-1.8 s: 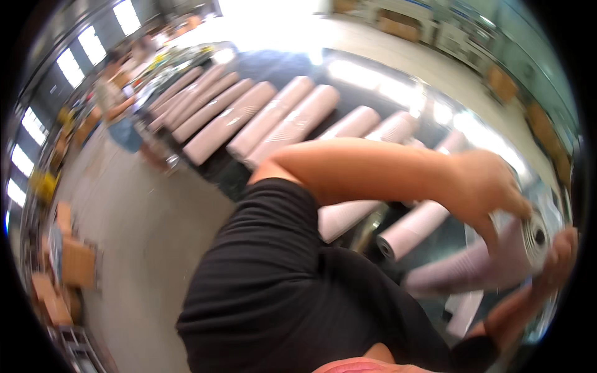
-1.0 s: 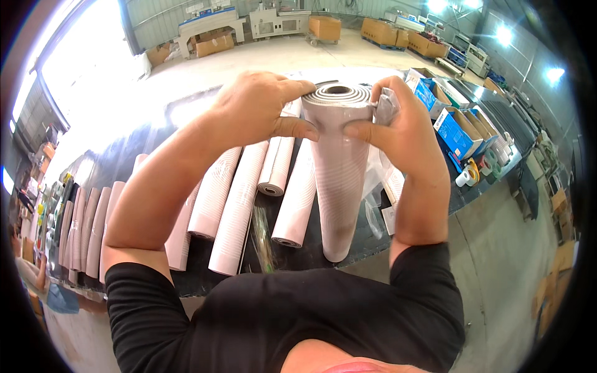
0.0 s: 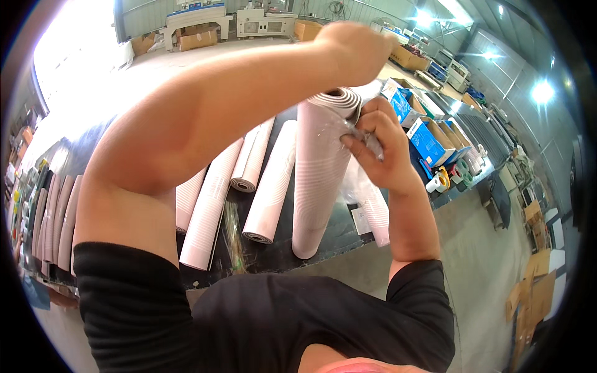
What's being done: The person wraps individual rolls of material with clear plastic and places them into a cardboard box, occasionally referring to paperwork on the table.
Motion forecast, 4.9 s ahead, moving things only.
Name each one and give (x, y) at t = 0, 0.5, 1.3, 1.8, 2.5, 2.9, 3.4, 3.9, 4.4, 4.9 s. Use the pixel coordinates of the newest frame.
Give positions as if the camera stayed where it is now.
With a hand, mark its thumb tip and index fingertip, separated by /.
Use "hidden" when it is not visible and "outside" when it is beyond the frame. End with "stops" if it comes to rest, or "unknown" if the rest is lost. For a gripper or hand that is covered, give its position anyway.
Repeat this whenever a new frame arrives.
pink rolled mat: (320, 173) (302, 179) (282, 172) (308, 198) (335, 230) (339, 227) (337, 227) (311, 179) stops
clear plastic sleeve: (336, 154) (310, 176) (336, 222) (340, 236) (331, 287) (364, 367) (392, 322) (300, 263) (137, 293) (157, 323)
left hand: (369, 59)/(378, 44) (344, 59)/(345, 51) (277, 37)/(275, 24) (345, 170)/(347, 153) (375, 187)/(379, 174) (371, 180)/(373, 167) (334, 186)/(341, 170) (301, 259)/(310, 223) (120, 274)/(124, 264) (155, 316)/(160, 311)
right hand: (349, 139)/(361, 131) (303, 143)/(315, 140) (320, 264)/(328, 265) (359, 252)/(365, 259) (352, 306)/(353, 311) outside (341, 314)/(343, 307) (301, 246)/(298, 237) (136, 277)/(113, 278) (165, 332)/(151, 314)

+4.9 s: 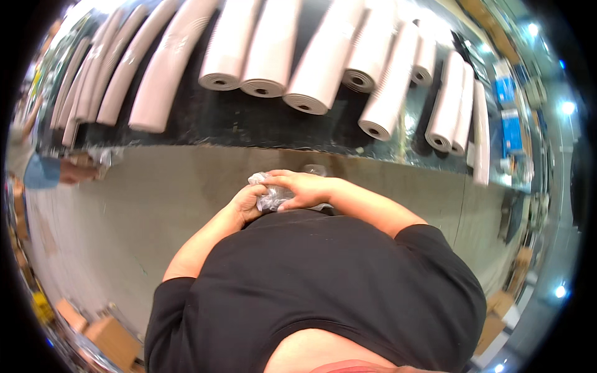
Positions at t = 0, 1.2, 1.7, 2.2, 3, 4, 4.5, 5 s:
pink rolled mat: (480, 132) (482, 133) (473, 117) (485, 157) outside (178, 38) (223, 36) (234, 36)
clear plastic sleeve with paper label: (480, 135) (519, 156) (505, 121) (512, 166) outside (200, 62) (236, 55) (240, 52)
left hand: (269, 184)/(274, 176) (306, 141)/(316, 126) (368, 141)/(369, 133) (358, 131)/(360, 120) unknown
right hand: (286, 207)/(267, 181) (482, 177)/(485, 179) (473, 147)/(482, 145) (483, 172)/(476, 164) (239, 124)/(238, 78) unknown

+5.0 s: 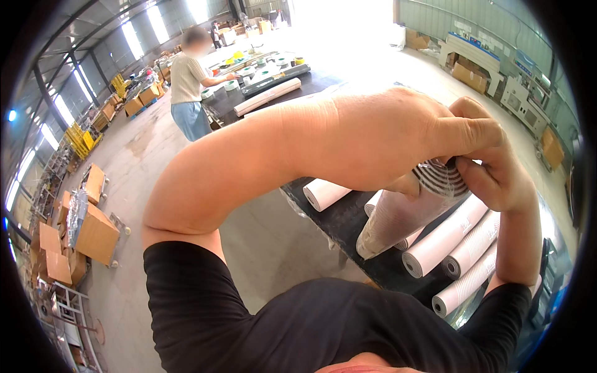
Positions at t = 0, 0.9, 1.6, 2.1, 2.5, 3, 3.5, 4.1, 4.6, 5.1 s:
pink rolled mat: (410, 205) (420, 199) (410, 186) (379, 166) (424, 181) (407, 236) (410, 231) (424, 218) (421, 222) (400, 230)
clear plastic sleeve with paper label: (406, 213) (407, 215) (382, 218) (368, 223) (374, 222) (385, 220) (395, 219) (423, 257) (380, 252) (271, 234)
left hand: (418, 187)/(486, 144) (388, 190)/(380, 179) (335, 221)/(331, 216) (362, 240)/(361, 233) (358, 228)/(364, 235) (388, 241)/(368, 241) (386, 236)/(380, 234) (430, 231)/(430, 232) (353, 239)/(370, 232) (179, 199)/(185, 183)
right hand: (466, 166)/(449, 155) (460, 222)/(482, 185) (471, 149)/(446, 149) (370, 244)/(374, 249) (356, 250)/(362, 247) (364, 261)/(366, 257) (378, 265)/(376, 261) (439, 241)/(424, 248) (438, 217)/(429, 217) (441, 208)/(431, 207)

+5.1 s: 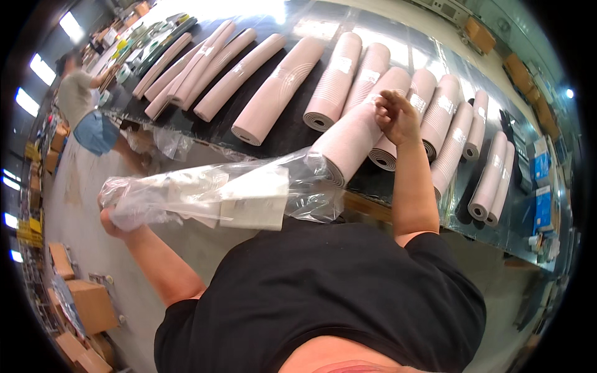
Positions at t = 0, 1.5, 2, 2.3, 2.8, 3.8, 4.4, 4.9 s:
pink rolled mat: (359, 129) (379, 130) stops
left hand: (116, 214)/(113, 192) (341, 187)/(336, 183) (271, 173)/(295, 184) (174, 177)/(200, 168) (141, 201)/(145, 190) (142, 190)/(154, 184) (188, 200)/(194, 202) (256, 225)/(258, 211)
right hand: (395, 93)/(383, 95) (452, 218)/(440, 213) (481, 146)/(442, 114) (255, 151)/(257, 96) (153, 195)/(152, 207) (165, 175)/(178, 177) (213, 210)/(225, 207) (275, 255)/(281, 252)

